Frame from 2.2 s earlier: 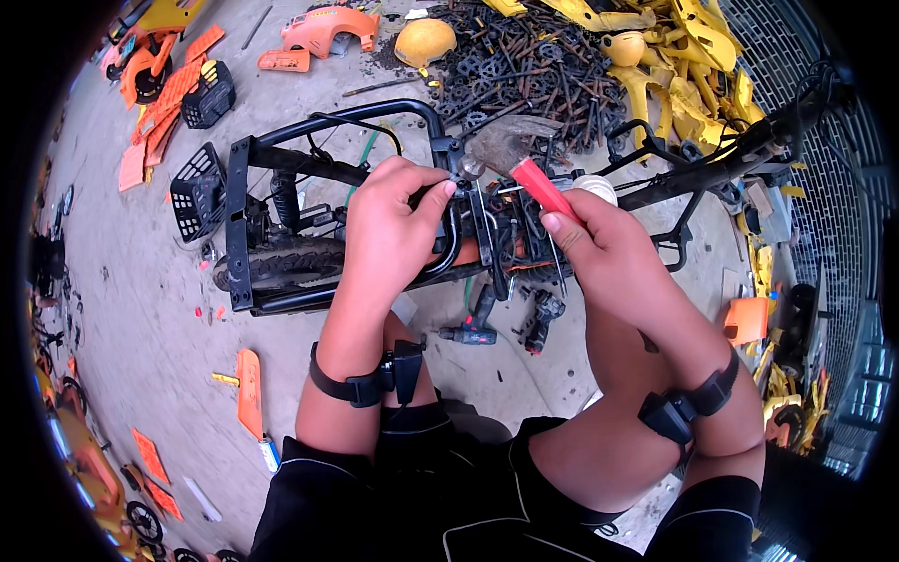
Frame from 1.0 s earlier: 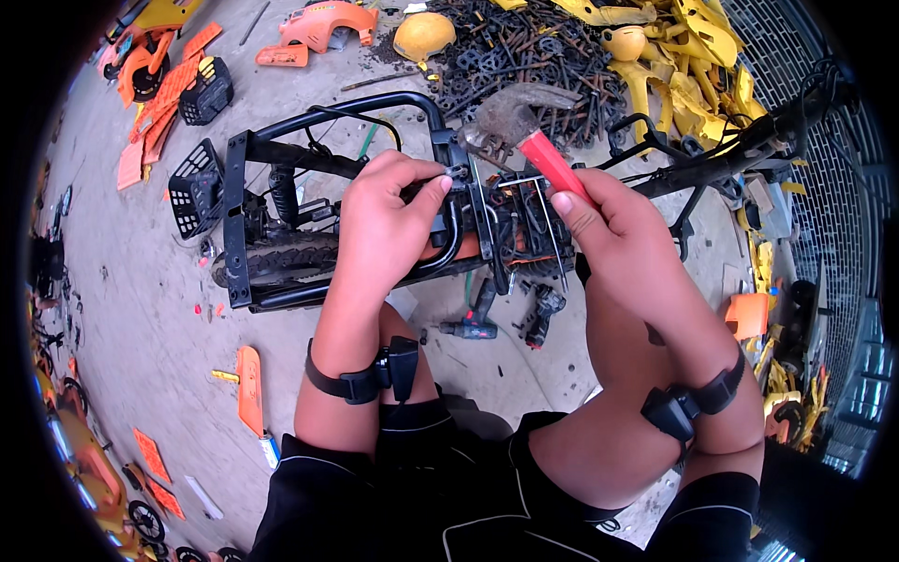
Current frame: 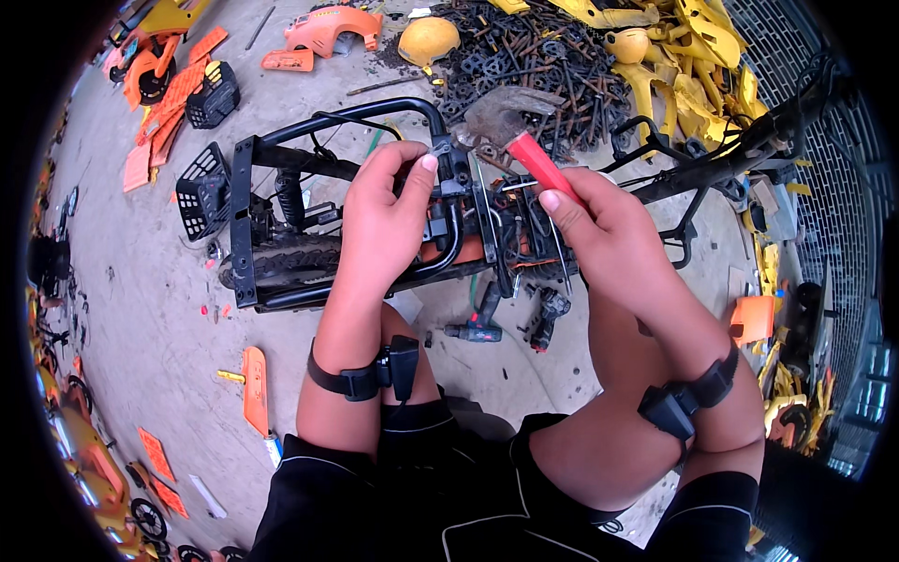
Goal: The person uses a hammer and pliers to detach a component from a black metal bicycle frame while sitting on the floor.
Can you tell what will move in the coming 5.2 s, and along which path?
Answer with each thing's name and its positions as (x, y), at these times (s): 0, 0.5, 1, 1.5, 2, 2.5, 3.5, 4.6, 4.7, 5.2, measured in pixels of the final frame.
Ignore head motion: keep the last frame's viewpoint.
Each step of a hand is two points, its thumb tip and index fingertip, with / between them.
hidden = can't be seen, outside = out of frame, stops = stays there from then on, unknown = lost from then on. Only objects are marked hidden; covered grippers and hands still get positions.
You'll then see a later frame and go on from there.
small silver metal socket piece: (431, 153) (425, 152) (429, 149) (426, 160) (430, 151) (439, 148) (451, 160) stops
left hand: (431, 160)/(425, 158) (419, 154)/(433, 162) (422, 153)/(435, 175) (413, 155)/(432, 188) (421, 154)/(434, 156) (435, 164)/(432, 146) (438, 171)/(439, 155) stops
right hand: (547, 195)/(546, 193) (535, 202)/(534, 182) (540, 200)/(541, 183) (535, 211)/(534, 184) (540, 203)/(539, 186) (548, 196)/(546, 181) (541, 195)/(545, 185) stops

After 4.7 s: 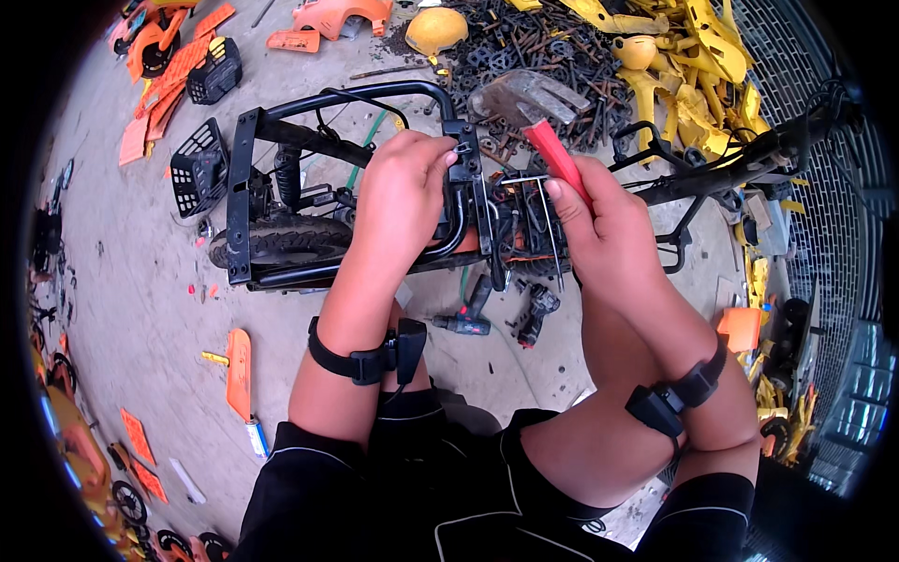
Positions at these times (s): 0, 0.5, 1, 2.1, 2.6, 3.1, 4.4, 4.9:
claw hammer with red and black handle: (559, 160) (550, 167) (544, 175) (541, 168) (550, 153) (536, 169) (527, 172) (544, 168)
right hand: (548, 191)/(556, 184) (550, 192)/(554, 183) (547, 196)/(554, 189) (542, 189)/(551, 186) (542, 189)/(551, 185) (537, 195)/(545, 191) (531, 204)/(534, 191) (542, 195)/(548, 189)

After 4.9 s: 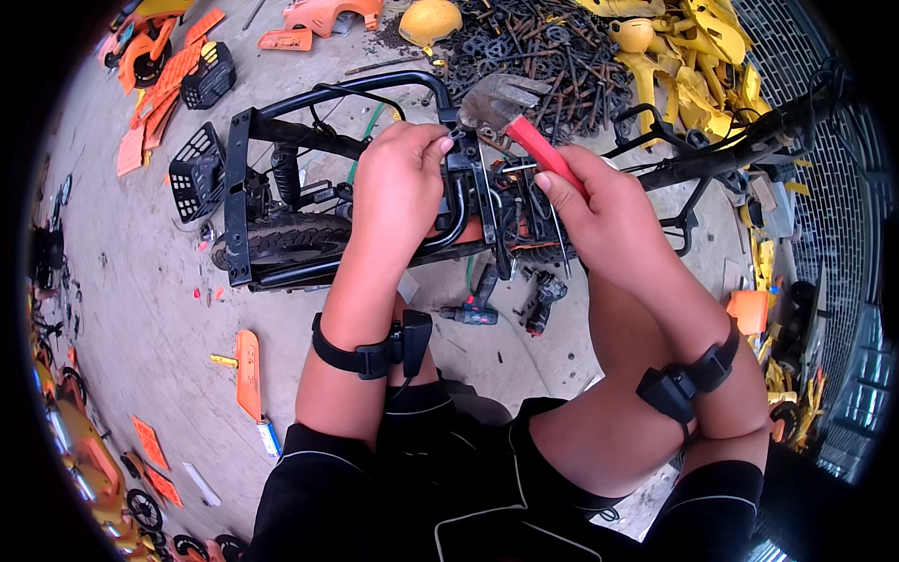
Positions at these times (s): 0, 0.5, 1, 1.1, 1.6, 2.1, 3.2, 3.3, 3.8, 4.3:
claw hammer with red and black handle: (545, 152) (540, 157) (548, 150) (539, 155) (549, 144) (525, 129) (554, 102) (562, 106) (560, 141) (560, 158)
left hand: (445, 140)/(441, 131) (445, 141)/(441, 132) (447, 141)/(440, 122) (447, 137)/(437, 121) (460, 149)/(456, 134) (456, 158)/(453, 142) (446, 147)/(442, 132) stops
right hand: (545, 179)/(550, 172) (543, 182)/(552, 175) (544, 177)/(550, 168) (542, 181)/(550, 172) (512, 154)/(519, 155) (480, 144)/(492, 145) (532, 116)/(531, 124) (546, 122)/(544, 126) (553, 169)/(556, 161) (556, 184)/(560, 175)

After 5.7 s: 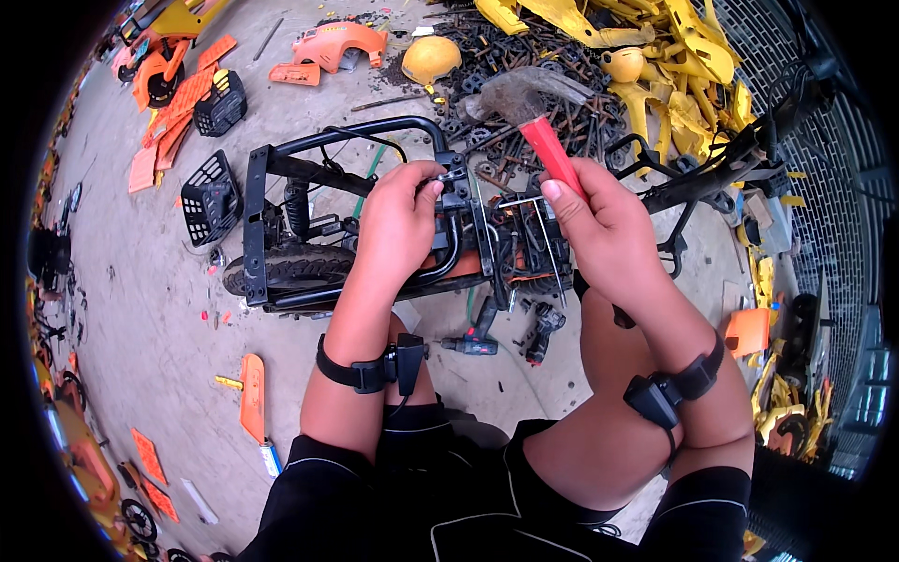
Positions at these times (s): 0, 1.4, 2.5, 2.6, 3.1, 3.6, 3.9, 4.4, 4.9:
claw hammer with red and black handle: (558, 162) (535, 189) (535, 193) (538, 180) (532, 192) (535, 189) stops
right hand: (549, 185)/(550, 190) (537, 210)/(546, 212) (528, 210)/(535, 215) (533, 206)/(537, 211) (529, 210)/(533, 219) (531, 209)/(537, 214) (534, 218)/(538, 214) stops

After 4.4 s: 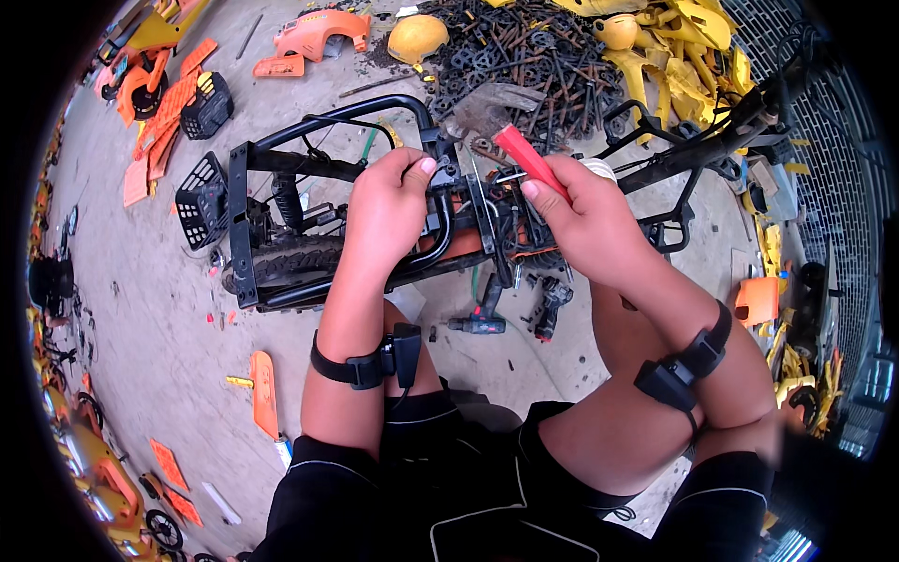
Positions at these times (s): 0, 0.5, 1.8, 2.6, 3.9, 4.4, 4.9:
claw hammer with red and black handle: (532, 162) (534, 164) (533, 165) (551, 156) (525, 166) (540, 145) (533, 152)
right hand: (524, 192)/(532, 187) (528, 191)/(536, 187) (527, 191)/(537, 189) (544, 183)/(547, 180) (527, 185)/(543, 188) (537, 173)/(553, 171) (532, 183)/(550, 180)

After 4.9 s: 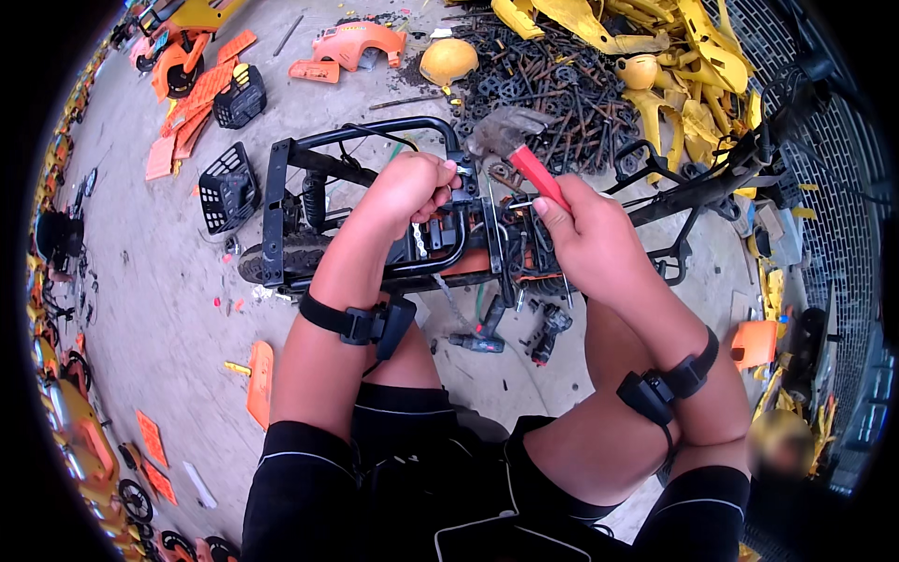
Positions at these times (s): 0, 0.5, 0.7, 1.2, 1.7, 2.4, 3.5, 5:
claw hammer with red and black handle: (544, 180) (539, 190) (552, 169) (548, 185) (542, 187) (578, 164) (604, 377) (597, 295)
small silver metal socket piece: (464, 171) (460, 170) (462, 168) (462, 172) (462, 169) (453, 158) outside outside
left hand: (451, 164)/(454, 183) (451, 164)/(455, 183) (450, 165)/(454, 183) (449, 167)/(453, 184) (448, 167)/(454, 183) (447, 161)/(459, 171) outside outside
right hand: (540, 207)/(556, 206) (541, 204)/(556, 205) (540, 198)/(555, 201) (539, 202)/(549, 209) (539, 208)/(553, 210) (564, 172)/(564, 196) (581, 375)/(564, 378) (586, 259)/(586, 274)

